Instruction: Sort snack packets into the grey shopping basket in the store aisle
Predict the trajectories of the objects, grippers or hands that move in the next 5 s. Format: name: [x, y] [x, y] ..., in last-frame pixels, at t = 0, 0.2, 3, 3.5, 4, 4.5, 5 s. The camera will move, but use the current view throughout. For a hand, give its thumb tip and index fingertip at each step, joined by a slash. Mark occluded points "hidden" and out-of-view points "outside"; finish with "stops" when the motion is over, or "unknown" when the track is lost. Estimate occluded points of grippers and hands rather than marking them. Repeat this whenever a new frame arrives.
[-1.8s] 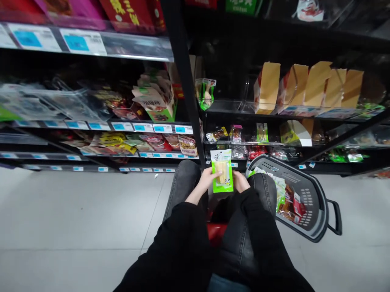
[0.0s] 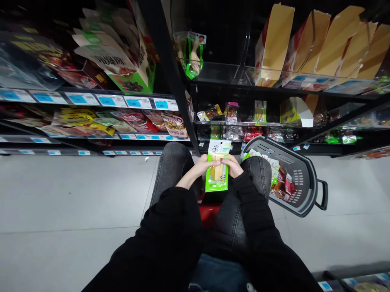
green and white snack packet: [218, 165] [220, 165] [220, 159] [219, 161] [218, 161] [224, 158] [223, 158]
right hand: [220, 160]/[217, 157] [220, 158]/[218, 155] [219, 157]/[219, 154] [217, 158]/[218, 155] [215, 159]/[217, 155] [221, 154]/[223, 152] [220, 156]/[222, 152]

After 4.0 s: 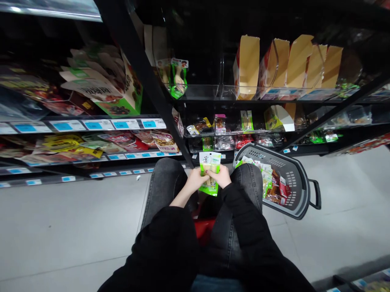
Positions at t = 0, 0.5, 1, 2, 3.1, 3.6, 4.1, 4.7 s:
left hand: [207, 176]/[206, 177] [213, 180]/[214, 177] [214, 180]/[214, 176] [213, 174]/[211, 179] [206, 173]/[205, 175] [205, 172]/[205, 173] [209, 174]/[210, 173] [213, 178]/[212, 178]

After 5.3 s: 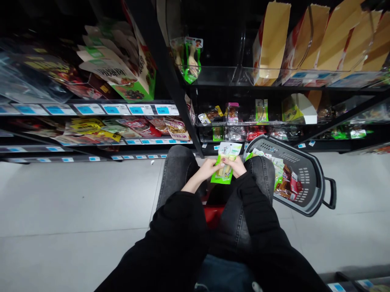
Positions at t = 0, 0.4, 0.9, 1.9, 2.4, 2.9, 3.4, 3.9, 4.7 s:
green and white snack packet: [226, 163] [225, 168] [220, 157] stops
left hand: [225, 165]/[223, 169] [223, 173]/[228, 174] [222, 164]/[221, 158] [221, 164]/[220, 160] [219, 165]/[219, 163] [220, 164]/[217, 164] [223, 163]/[223, 162] [218, 164]/[220, 165] [219, 163]/[221, 161]
right hand: [223, 160]/[223, 155] [227, 168]/[220, 160] [228, 157]/[225, 154] [222, 161]/[222, 158] [223, 159]/[224, 153] [223, 159]/[223, 153] [224, 155]/[225, 151] [224, 156]/[225, 151] [221, 159]/[224, 153]

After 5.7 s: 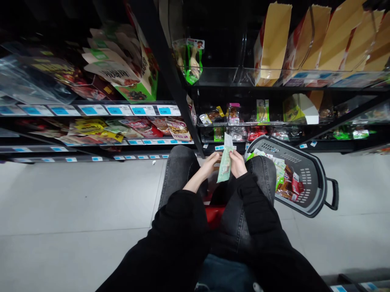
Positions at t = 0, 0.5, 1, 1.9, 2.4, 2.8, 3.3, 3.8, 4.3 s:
green and white snack packet: [225, 159] [220, 158] [220, 159] [219, 159] [221, 157] [222, 155] [220, 153] [223, 159] [224, 165]
left hand: [222, 156]/[225, 157] [223, 161]/[221, 157] [219, 163]/[219, 159] [219, 163]/[217, 165] [220, 165]/[220, 164] [221, 166]/[223, 163] [220, 163]/[220, 160] [222, 170]/[222, 167] [228, 171]/[228, 163]
right hand: [227, 152]/[223, 150] [227, 155]/[225, 154] [222, 160]/[222, 160] [221, 160]/[222, 162] [223, 155]/[223, 155] [224, 153]/[223, 154] [221, 159]/[221, 156] [224, 155]/[222, 154] [222, 158]/[220, 158]

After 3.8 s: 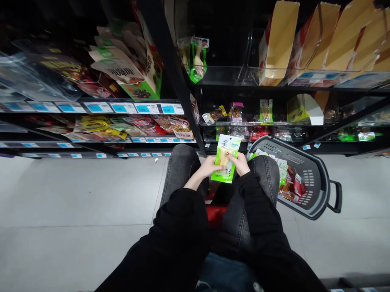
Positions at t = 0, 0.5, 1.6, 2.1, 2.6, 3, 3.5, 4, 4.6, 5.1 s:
left hand: [225, 169]/[224, 166] [230, 170]/[230, 162] [223, 160]/[222, 157] [220, 152]/[221, 154] [227, 161]/[225, 154] [224, 156]/[221, 156] [222, 161]/[224, 157] [222, 162]/[223, 162] [221, 163]/[220, 165] [222, 164]/[224, 164]

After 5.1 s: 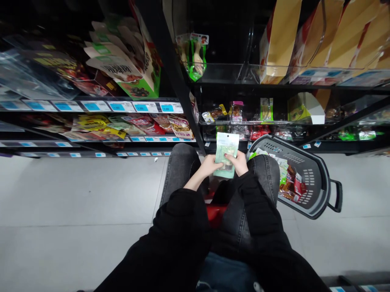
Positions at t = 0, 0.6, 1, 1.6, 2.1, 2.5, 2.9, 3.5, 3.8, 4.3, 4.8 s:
green and white snack packet: [226, 155] [226, 155] [225, 155] [228, 143] [225, 154] [225, 156] [224, 161] stops
left hand: [221, 164]/[224, 163] [222, 164]/[224, 164] [222, 163]/[222, 163] [228, 163]/[226, 153] [222, 156]/[221, 153] [221, 156]/[220, 154] [221, 158]/[222, 154] [220, 159]/[222, 155] [220, 161]/[221, 157] stops

